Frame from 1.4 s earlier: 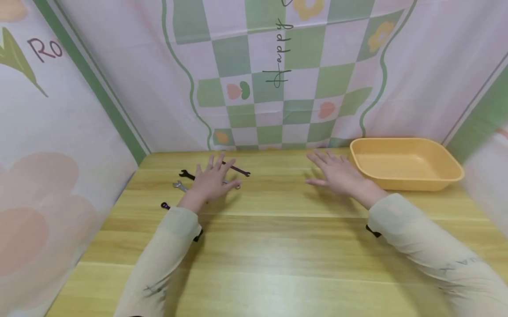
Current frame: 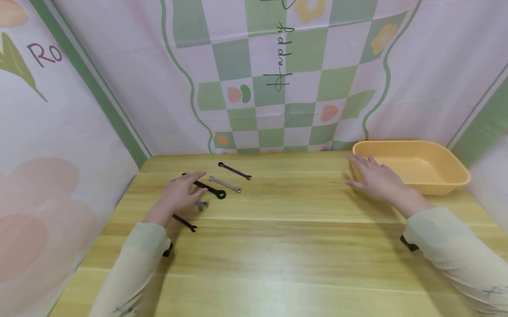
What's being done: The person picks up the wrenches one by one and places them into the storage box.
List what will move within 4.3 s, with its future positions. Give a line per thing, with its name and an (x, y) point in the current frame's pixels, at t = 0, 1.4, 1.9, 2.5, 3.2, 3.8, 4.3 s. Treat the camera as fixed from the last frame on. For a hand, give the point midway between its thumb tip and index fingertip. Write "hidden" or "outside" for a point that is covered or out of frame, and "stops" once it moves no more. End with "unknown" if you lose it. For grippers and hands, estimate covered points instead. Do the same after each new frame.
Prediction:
orange plastic storage box: (411, 167) (407, 168) (402, 169) (399, 170) (394, 171) (392, 172) (389, 172)
left hand: (217, 182) (208, 204) (205, 201) stops
right hand: (358, 169) (364, 171) (360, 173) (357, 174) (352, 178) stops

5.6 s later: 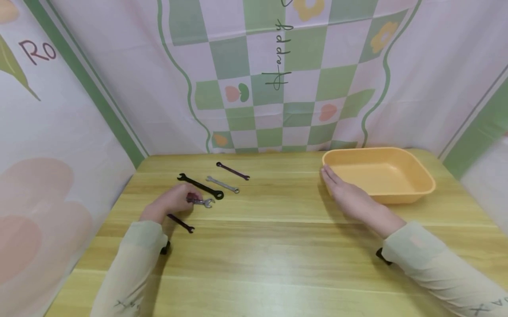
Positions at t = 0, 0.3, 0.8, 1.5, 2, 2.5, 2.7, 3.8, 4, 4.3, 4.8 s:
orange plastic storage box: (378, 174) (375, 175) (371, 176) (361, 176) (354, 178) (345, 180) (341, 180) (323, 183) stops
right hand: (343, 181) (340, 181) (333, 181) (323, 182) (315, 183) (309, 186) (305, 187) (287, 190) (285, 191) (285, 191) (277, 193)

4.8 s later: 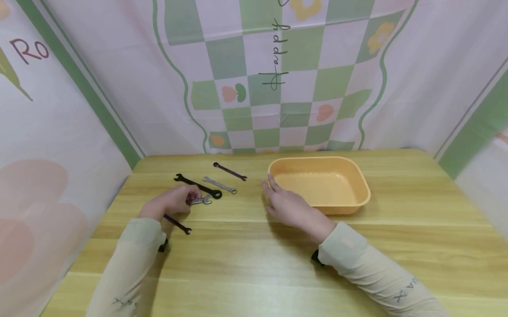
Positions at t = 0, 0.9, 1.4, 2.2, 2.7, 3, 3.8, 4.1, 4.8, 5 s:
large silver open-end wrench: (189, 202) (190, 200) (198, 198) (203, 193) (212, 190) (218, 188) (240, 183) (246, 181) (260, 177) (265, 177)
left hand: (203, 205) (203, 204) (209, 199) (216, 195) (224, 192) (232, 189) (254, 185) (259, 184) (273, 179) (280, 179)
right hand: (274, 194) (312, 177) (339, 174) (359, 181) (364, 182) unknown

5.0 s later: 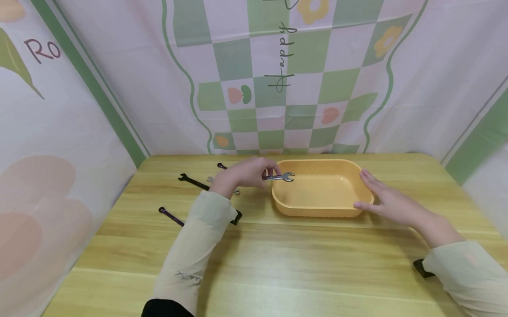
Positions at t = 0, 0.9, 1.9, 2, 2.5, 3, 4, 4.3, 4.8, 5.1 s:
large silver open-end wrench: (269, 178) (294, 183) (313, 184) (314, 185) (317, 189) (315, 195) (314, 202) stops
left hand: (284, 180) (306, 184) (326, 187) (328, 188) (333, 193) (330, 198) (333, 203) stops

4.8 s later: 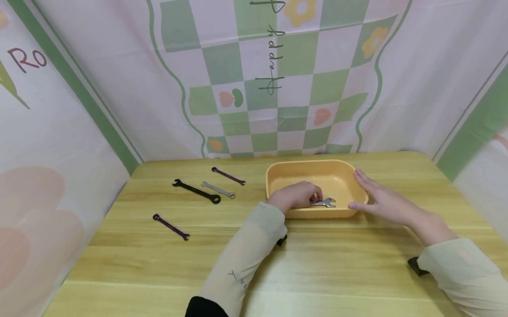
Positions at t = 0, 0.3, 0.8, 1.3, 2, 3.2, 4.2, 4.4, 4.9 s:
left hand: (328, 203) (327, 203) (325, 198) (324, 191) (316, 185) (289, 184) (242, 196) (235, 196) (226, 195)

